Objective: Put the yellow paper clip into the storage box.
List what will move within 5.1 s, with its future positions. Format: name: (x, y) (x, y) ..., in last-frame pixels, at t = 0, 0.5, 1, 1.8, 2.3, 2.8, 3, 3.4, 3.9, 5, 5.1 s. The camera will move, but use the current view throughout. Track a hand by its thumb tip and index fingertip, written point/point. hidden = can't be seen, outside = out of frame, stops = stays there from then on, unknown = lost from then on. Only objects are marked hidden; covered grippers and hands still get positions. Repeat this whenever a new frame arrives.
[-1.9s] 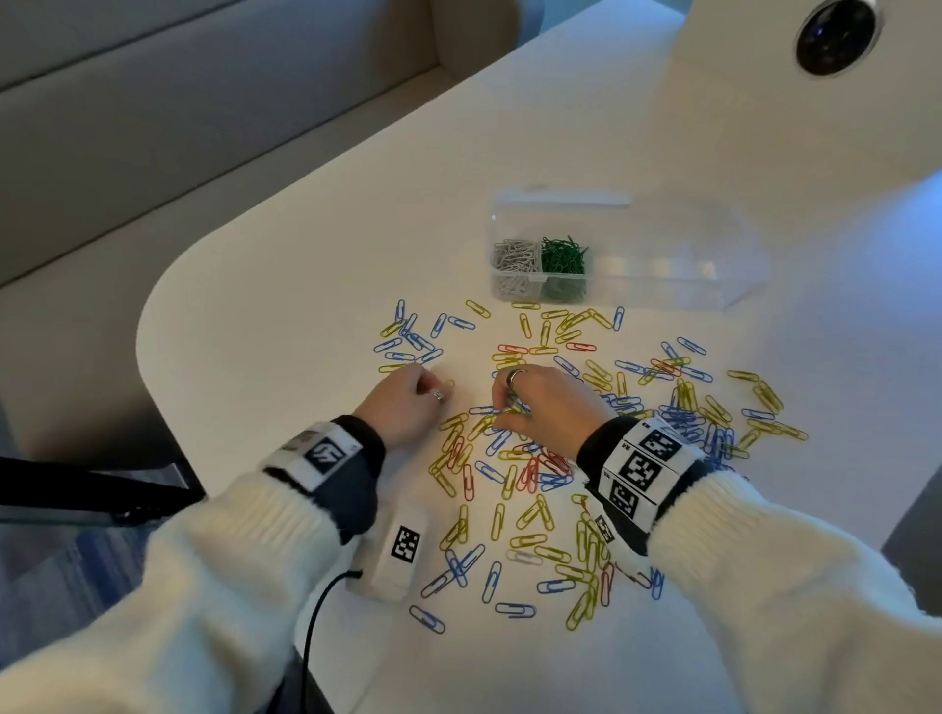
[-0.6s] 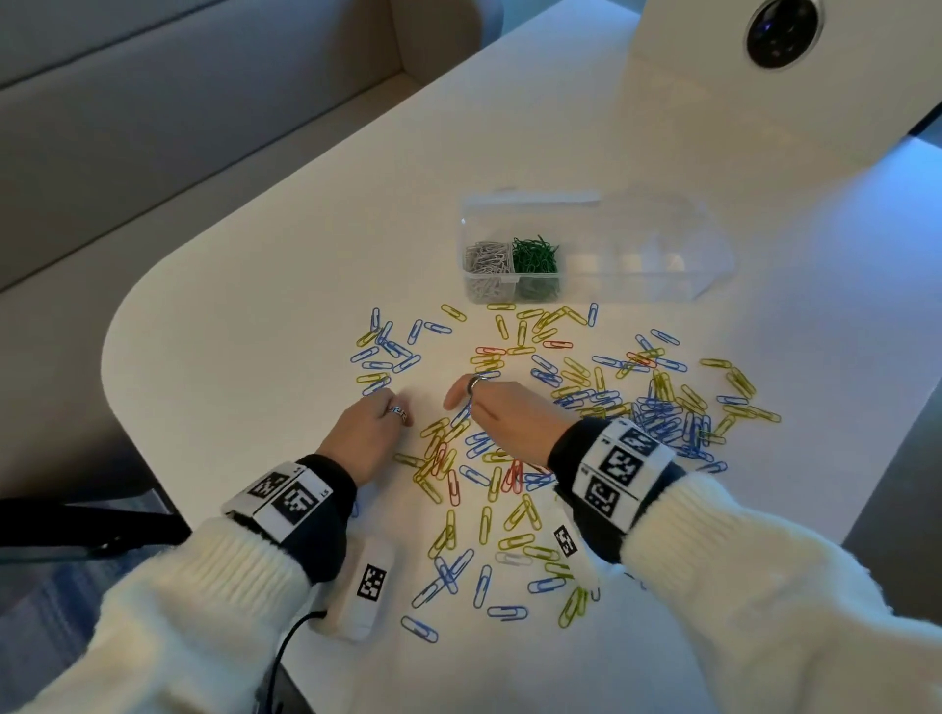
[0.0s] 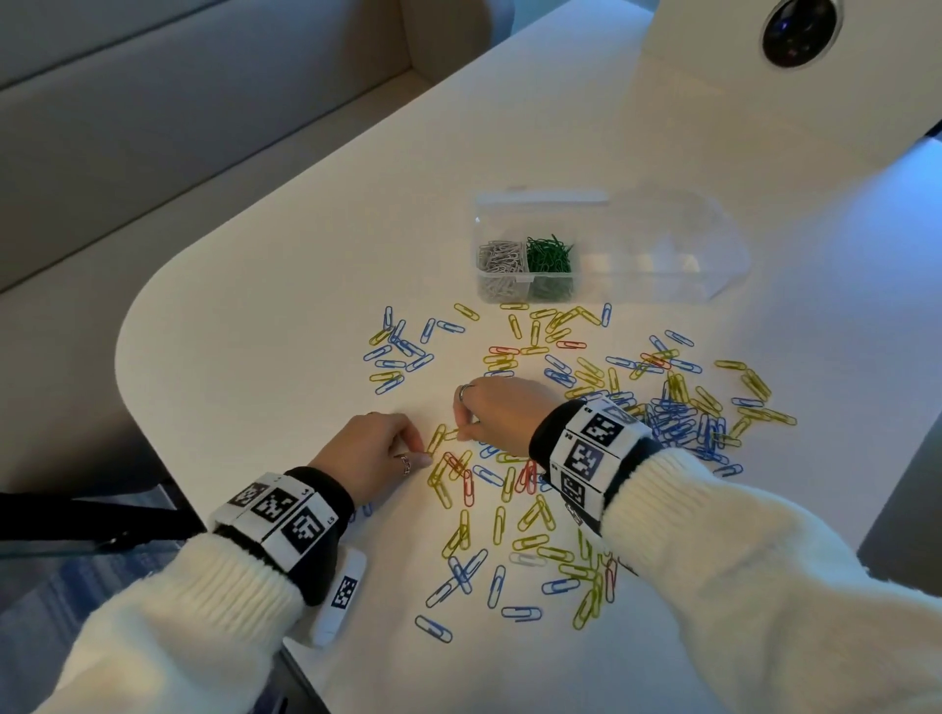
bunch of yellow paper clips: hidden (415, 425) (376, 440) (368, 443) (361, 446) (342, 429) hidden hidden hidden hidden hidden
left hand: (430, 451)/(418, 448) (423, 394)/(435, 406) (393, 408)/(415, 398) (439, 461)/(430, 465) (390, 437)/(365, 425) (370, 367)/(346, 403) (335, 342)/(359, 353) (381, 344)/(375, 339) (371, 334)/(346, 332) (468, 343)/(459, 336) (464, 346)/(462, 345)
right hand: (453, 425)/(462, 421) (421, 421)/(443, 434) (437, 371)/(414, 368) (481, 419)/(480, 427) (420, 448)/(425, 428) (436, 379)/(438, 376) (430, 359)/(396, 365) (375, 371)/(393, 361) (426, 325)/(434, 338) (510, 341)/(504, 343) (500, 357)/(496, 350)

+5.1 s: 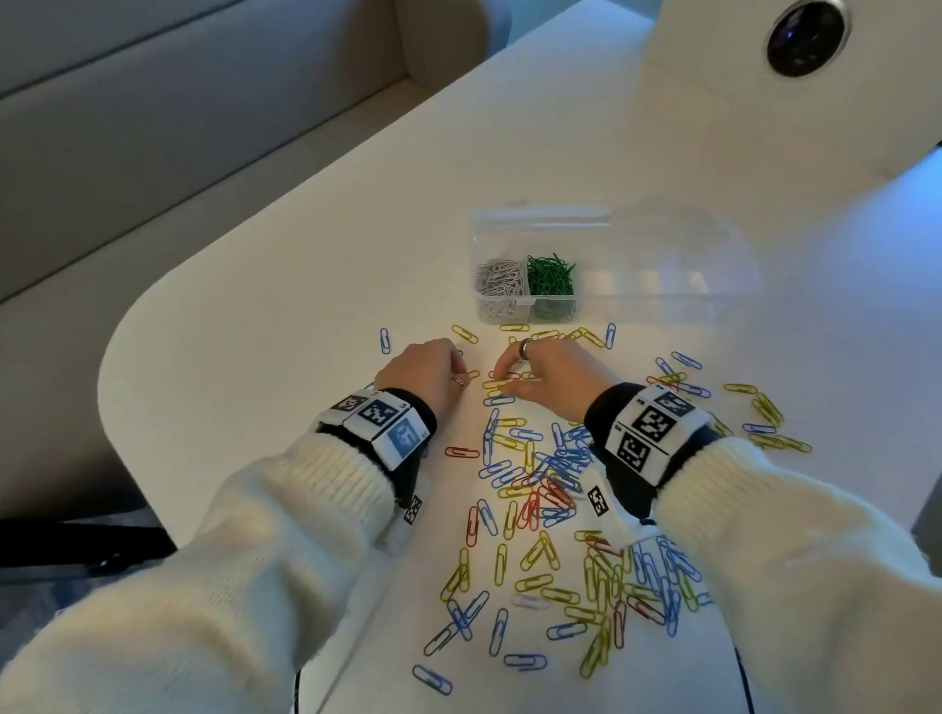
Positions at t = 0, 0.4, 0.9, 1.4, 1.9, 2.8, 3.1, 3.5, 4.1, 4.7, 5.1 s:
bunch of yellow paper clips: hidden (427, 354) (433, 352) hidden hidden (521, 388) (473, 384) (433, 392) (427, 391) (434, 401) (452, 403)
small bunch of yellow paper clips: hidden hidden (559, 362) (623, 346) (632, 369) hidden hidden hidden hidden hidden hidden
left hand: (463, 371)/(461, 370) (445, 343)/(441, 344) (461, 311)/(451, 330) (464, 329)/(471, 315) (475, 338)/(466, 341) (543, 363)/(562, 353) (484, 362)/(514, 346) (442, 369)/(470, 356) (442, 372)/(466, 357) (446, 379)/(471, 363) (463, 385)/(491, 371)
right hand: (500, 383)/(496, 375) (508, 392)/(512, 385) (545, 348)/(556, 353) (653, 302)/(663, 354) (617, 323)/(615, 348) (539, 350)/(519, 337) (567, 359)/(573, 335) (523, 388)/(529, 326) (514, 369)/(511, 351) (525, 356)/(515, 344) (529, 365)/(522, 354)

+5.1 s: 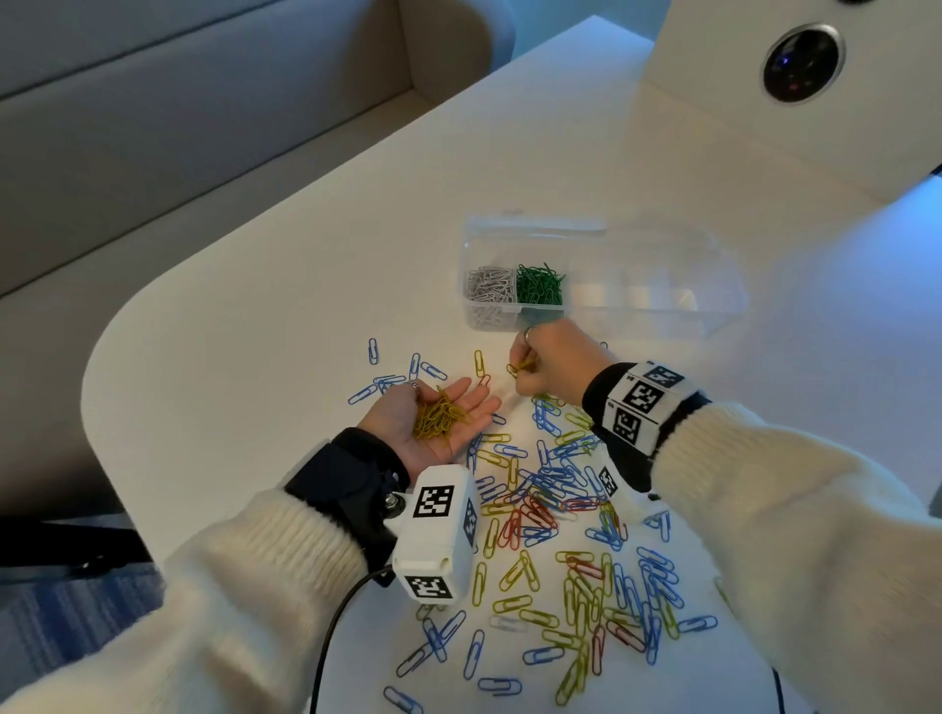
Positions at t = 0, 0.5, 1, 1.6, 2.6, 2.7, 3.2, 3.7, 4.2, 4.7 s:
bunch of yellow paper clips: (437, 417) (486, 395) (475, 394) (470, 402) (472, 414) (469, 414) (477, 412) (486, 412) (495, 412) (565, 381)
left hand: (448, 399)/(476, 386) (498, 378)/(517, 368) (491, 378)/(504, 359) (478, 380)/(489, 376) (483, 394)/(491, 386) (481, 392)/(488, 386) (484, 389)/(497, 382) (496, 393)/(515, 382) (503, 389)/(533, 384) (586, 362)/(613, 356)
right hand: (517, 380)/(510, 369) (494, 393)/(477, 370) (577, 435)/(583, 410) (578, 405)/(570, 405) (583, 398)/(580, 394) (593, 395)/(589, 394) (631, 379)/(634, 403) (593, 415)/(592, 424) (588, 396)/(594, 402) (582, 371)/(584, 340)

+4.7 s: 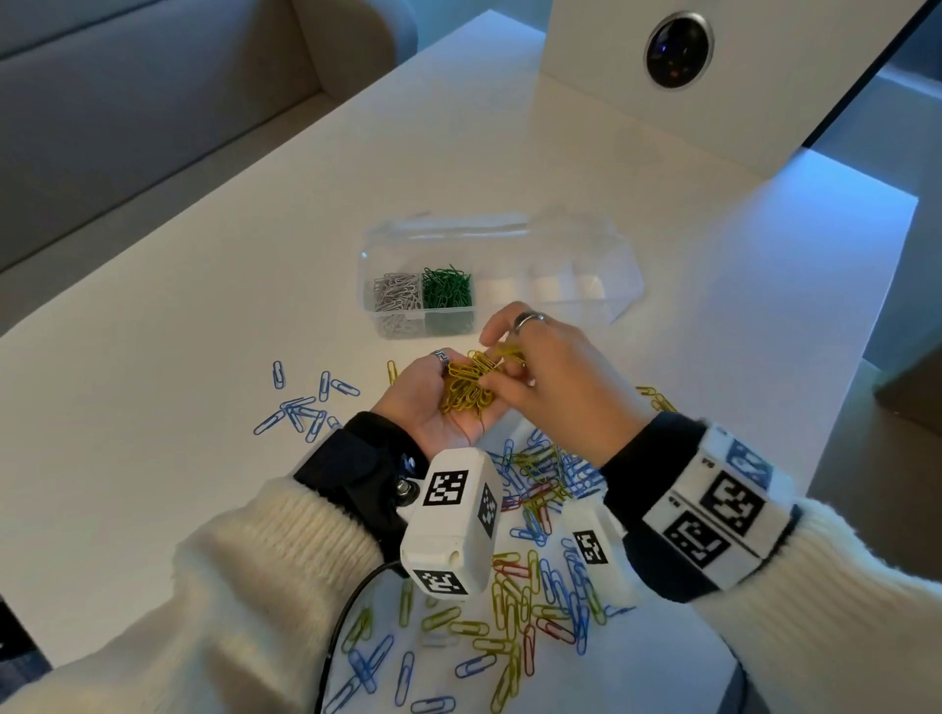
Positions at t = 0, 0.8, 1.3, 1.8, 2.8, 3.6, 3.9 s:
bunch of yellow paper clips: (468, 384) (476, 276) (502, 287) (496, 301) stops
left hand: (485, 363)/(507, 355) (479, 258)/(512, 240) (485, 238)/(472, 273) (450, 358)/(478, 344) (390, 610)/(400, 559) (390, 580)/(409, 585) (393, 582)/(396, 603)
right hand: (479, 373)/(478, 342) (559, 310)/(550, 285) (563, 325)/(550, 287) (555, 382)/(540, 361) (457, 586)/(464, 573) (495, 610)/(484, 600) outside/(494, 645)

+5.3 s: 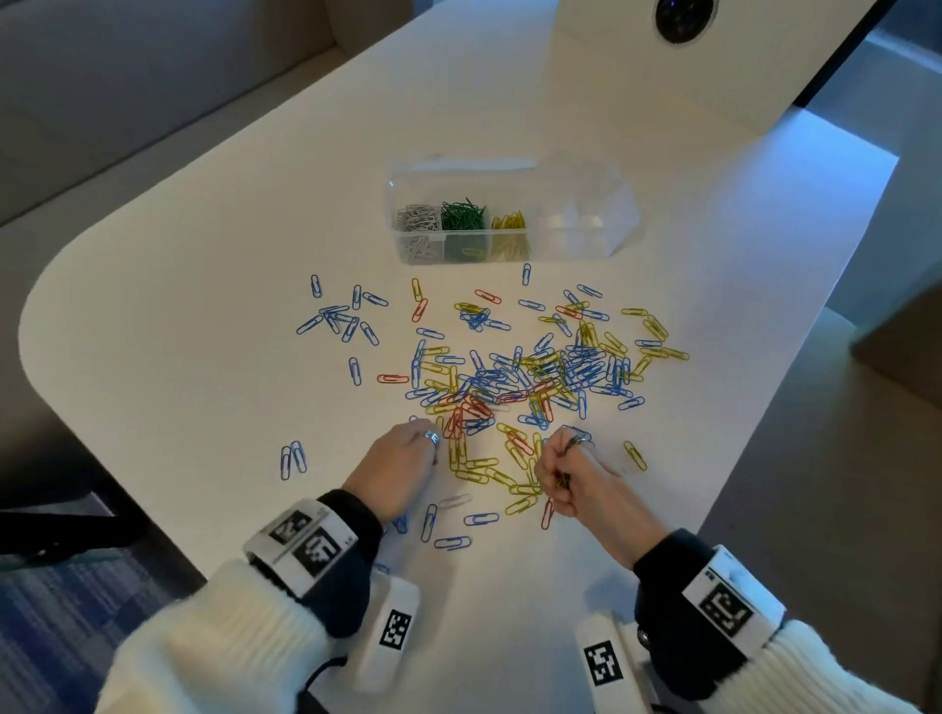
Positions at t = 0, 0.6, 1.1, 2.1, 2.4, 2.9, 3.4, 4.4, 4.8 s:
bunch of yellow paper clips: hidden hidden hidden hidden (425, 405) (442, 444) (421, 426) hidden hidden
left hand: (428, 438)/(436, 457) (475, 448)/(438, 417) (460, 434)/(450, 423) (457, 406)/(458, 425) (443, 384)/(433, 403) (467, 397)/(503, 386) (442, 396)/(476, 381) (442, 367)/(429, 348) (443, 373)/(431, 366)
right hand: (552, 462)/(549, 468) (490, 464)/(514, 435) (480, 445)/(490, 446) (503, 436)/(511, 444) (530, 393)/(538, 413) (432, 406)/(439, 398) (493, 361)/(479, 341) (496, 444)/(495, 441) (501, 392)/(485, 375)

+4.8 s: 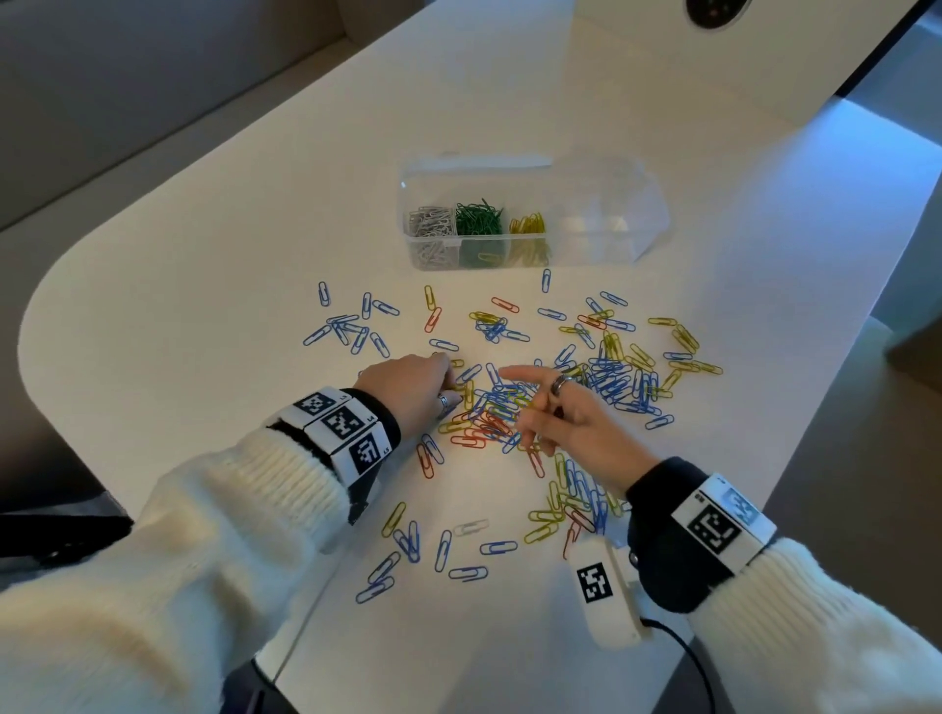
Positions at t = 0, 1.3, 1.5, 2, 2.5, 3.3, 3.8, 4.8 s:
bunch of yellow paper clips: hidden hidden hidden hidden (397, 317) (401, 314) (403, 312) (500, 289)
left hand: (458, 388)/(445, 379) (441, 336)/(447, 361) (451, 362)/(447, 354) (419, 317)/(407, 319) (413, 286)/(416, 299) (434, 287)/(413, 282) (430, 290)/(419, 291) (512, 246)/(553, 236)
right hand: (521, 411)/(505, 395) (551, 366)/(560, 380) (568, 354)/(569, 364) (491, 291)/(488, 301) (485, 314)/(498, 328) (480, 308)/(488, 302) (512, 265)/(524, 282) (603, 216)/(570, 219)

